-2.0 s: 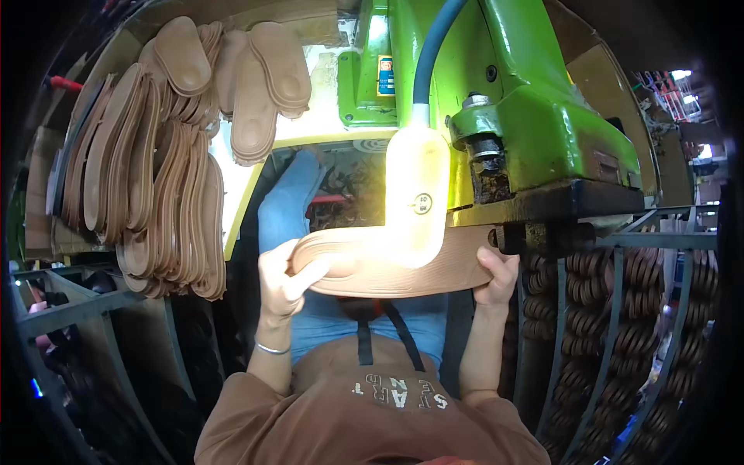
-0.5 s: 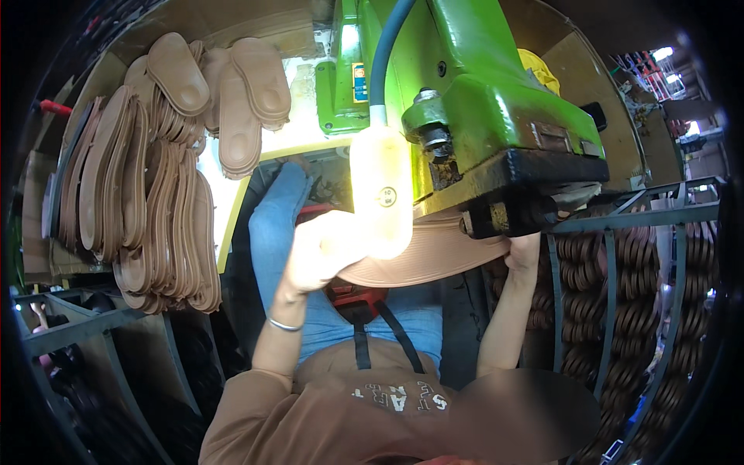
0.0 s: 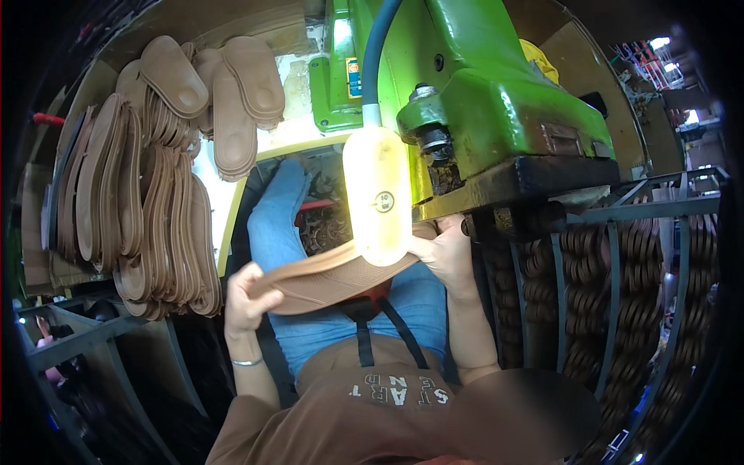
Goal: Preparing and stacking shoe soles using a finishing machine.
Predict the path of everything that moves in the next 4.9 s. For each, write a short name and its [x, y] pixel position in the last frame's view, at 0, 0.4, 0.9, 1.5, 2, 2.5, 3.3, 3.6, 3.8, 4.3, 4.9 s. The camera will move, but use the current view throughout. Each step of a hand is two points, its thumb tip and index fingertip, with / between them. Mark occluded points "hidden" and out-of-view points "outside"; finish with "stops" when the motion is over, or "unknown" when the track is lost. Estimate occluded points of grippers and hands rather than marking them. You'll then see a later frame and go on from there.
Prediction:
brown shoe sole: [346, 274] [384, 323] [401, 313] [590, 173] [592, 179] [583, 196] stops
brown shoe sole: [255, 78] [255, 78] [255, 78] [270, 62] [322, 240] [415, 279] [472, 260] [447, 247] [410, 250] [406, 247] [351, 264]
left hand: [281, 293]/[261, 290] [396, 291]/[390, 265] [374, 269]/[372, 246] [271, 76]/[244, 66] [245, 227]/[241, 206] [420, 269]/[418, 245] [432, 252]/[425, 229] [398, 256]/[398, 236] [358, 255]/[358, 235] [367, 260]/[359, 235] [280, 261]/[277, 235]
right hand: [395, 238]/[400, 204] [410, 240]/[420, 226] [398, 260]/[406, 235] [564, 195]/[579, 197] [576, 202]/[586, 213] [417, 320]/[417, 298] [534, 255]/[535, 249] [536, 208]/[531, 191] [527, 211]/[514, 189] [515, 213]/[509, 196] [447, 224]/[456, 200]

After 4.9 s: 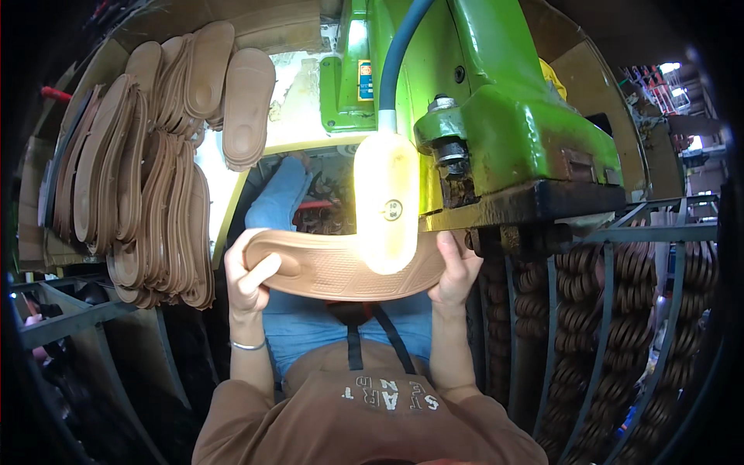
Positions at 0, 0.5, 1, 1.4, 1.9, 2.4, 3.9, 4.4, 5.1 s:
brown shoe sole: [346, 267] [379, 290] [426, 297] [433, 278] [431, 286] [448, 279] [383, 267] [363, 279] [573, 157]
brown shoe sole: [248, 106] [248, 106] [248, 106] [248, 106] [248, 106] [248, 106] [248, 106] [248, 106] [239, 94]
left hand: [275, 259]/[274, 232] [400, 265]/[396, 245] [402, 257]/[403, 246] [417, 252]/[413, 249] [415, 249]/[407, 257] [399, 251]/[390, 242] [314, 252]/[310, 236] [320, 314]/[316, 302] [227, 136]/[213, 126]
right hand: [445, 234]/[455, 210] [405, 242]/[419, 211] [442, 340]/[445, 326] [425, 326]/[426, 304] [424, 341]/[427, 318] [495, 314]/[497, 295] [477, 230]/[476, 218] [390, 246]/[402, 218] [570, 211]/[581, 209]

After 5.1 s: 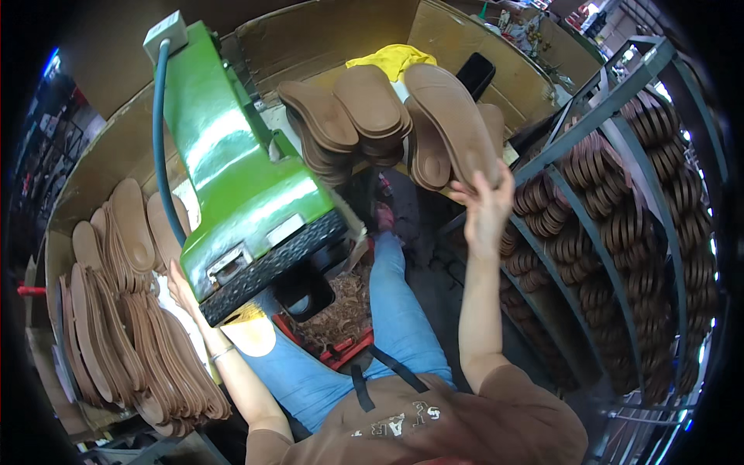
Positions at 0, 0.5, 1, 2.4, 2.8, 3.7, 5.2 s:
brown shoe sole: [453, 122] [435, 137] hidden hidden hidden hidden hidden
brown shoe sole: [170, 232] [279, 340] [382, 310] [376, 325] [385, 283] [326, 310] [342, 335]
left hand: [180, 268]/[165, 265] [268, 387]/[247, 359] [373, 289]/[356, 266] [348, 311]/[342, 301] [346, 306]/[340, 296] [295, 336]/[283, 316] [344, 293]/[335, 281]
right hand: [481, 172]/[496, 161] [387, 289]/[383, 269] [415, 351]/[402, 336] [429, 360]/[421, 342] [457, 229]/[452, 209] [412, 240]/[409, 217] [360, 296]/[361, 271]

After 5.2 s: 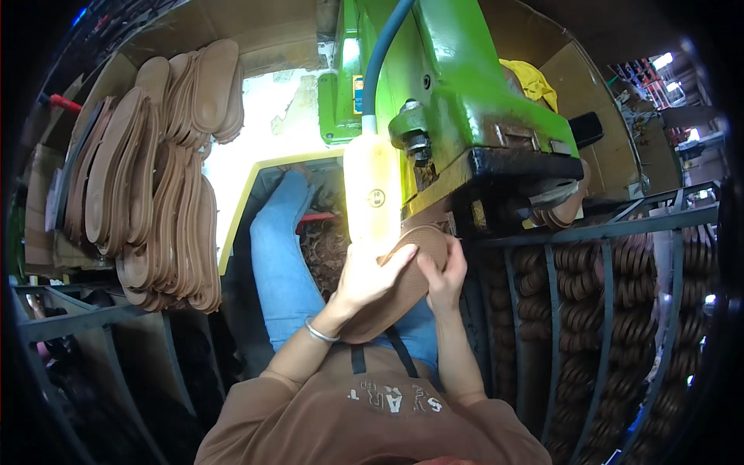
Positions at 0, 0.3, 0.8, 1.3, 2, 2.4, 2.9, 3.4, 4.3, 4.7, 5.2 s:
brown shoe sole: [395, 286] [417, 292] [436, 276] [439, 263] [362, 278] [407, 291] [551, 172] [552, 169] [526, 262] [560, 192] [535, 154]
brown shoe sole: [214, 85] [214, 85] [214, 85] [214, 85] [214, 85] [214, 85] [228, 75] [237, 81] [263, 115] stops
left hand: [407, 248]/[402, 233] [406, 253]/[404, 240] [402, 255]/[397, 244] [384, 259]/[381, 246] [308, 310]/[303, 302] [380, 312]/[381, 300] [246, 114]/[223, 100] [235, 118]/[218, 105] [511, 223]/[510, 226] [386, 214]/[383, 221] [260, 145]/[236, 129]
right hand: [415, 258]/[427, 236] [402, 349]/[401, 332] [471, 313]/[471, 302] [519, 254]/[513, 245] [410, 241]/[412, 226] [426, 257]/[430, 249] [551, 203]/[556, 198] [542, 194]/[539, 190] [533, 338]/[528, 310] [557, 245]/[552, 235] [498, 236]/[491, 225]

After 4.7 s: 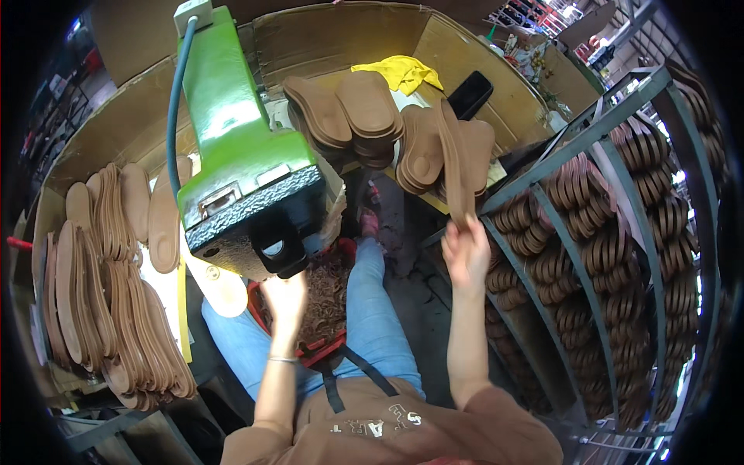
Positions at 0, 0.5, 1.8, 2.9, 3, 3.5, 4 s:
brown shoe sole: [455, 165] [417, 141] hidden hidden hidden hidden hidden
brown shoe sole: [166, 215] [169, 208] [342, 319] [283, 325] [283, 329] [314, 326] [368, 304]
left hand: [297, 261]/[300, 267] [178, 240]/[154, 232] [323, 284]/[319, 275] [241, 351]/[237, 337] [245, 367]/[244, 354] [304, 292]/[298, 274] [321, 307]/[307, 283]
right hand: [472, 217]/[464, 209] [413, 235]/[405, 226] [364, 369]/[357, 344] [354, 275]/[349, 247] [339, 281]/[334, 252] [321, 295]/[322, 277] [443, 309]/[443, 296]

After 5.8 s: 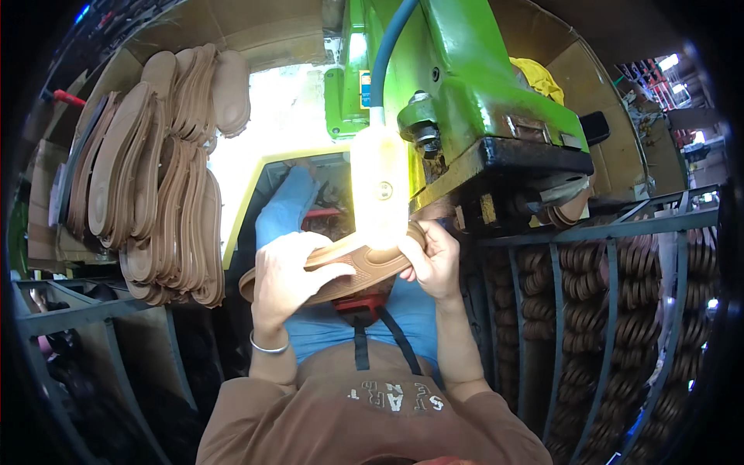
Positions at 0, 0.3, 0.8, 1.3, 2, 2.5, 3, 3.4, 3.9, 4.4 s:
brown shoe sole: [343, 267] [369, 266] [408, 278] [454, 264] [363, 266] [428, 275] [599, 215] [579, 189] stops
brown shoe sole: [231, 92] [231, 92] [231, 92] [231, 92] [231, 92] [231, 92] [246, 86] [266, 212] [398, 290] [410, 286]
left hand: [353, 267]/[333, 250] [380, 263]/[366, 248] [415, 248]/[409, 232] [400, 253]/[393, 230] [315, 308]/[306, 300] [361, 287]/[364, 267] [248, 110]/[218, 109] [255, 220]/[229, 195] [368, 289]/[371, 233] [414, 243]/[408, 239]
right hand: [407, 234]/[404, 233] [435, 231]/[430, 230] [397, 302]/[401, 278] [510, 265]/[516, 259] [385, 238]/[406, 200] [400, 301]/[420, 281] [589, 219]/[592, 215] [517, 233]/[534, 227] [444, 296]/[445, 279] [396, 340]/[398, 317]

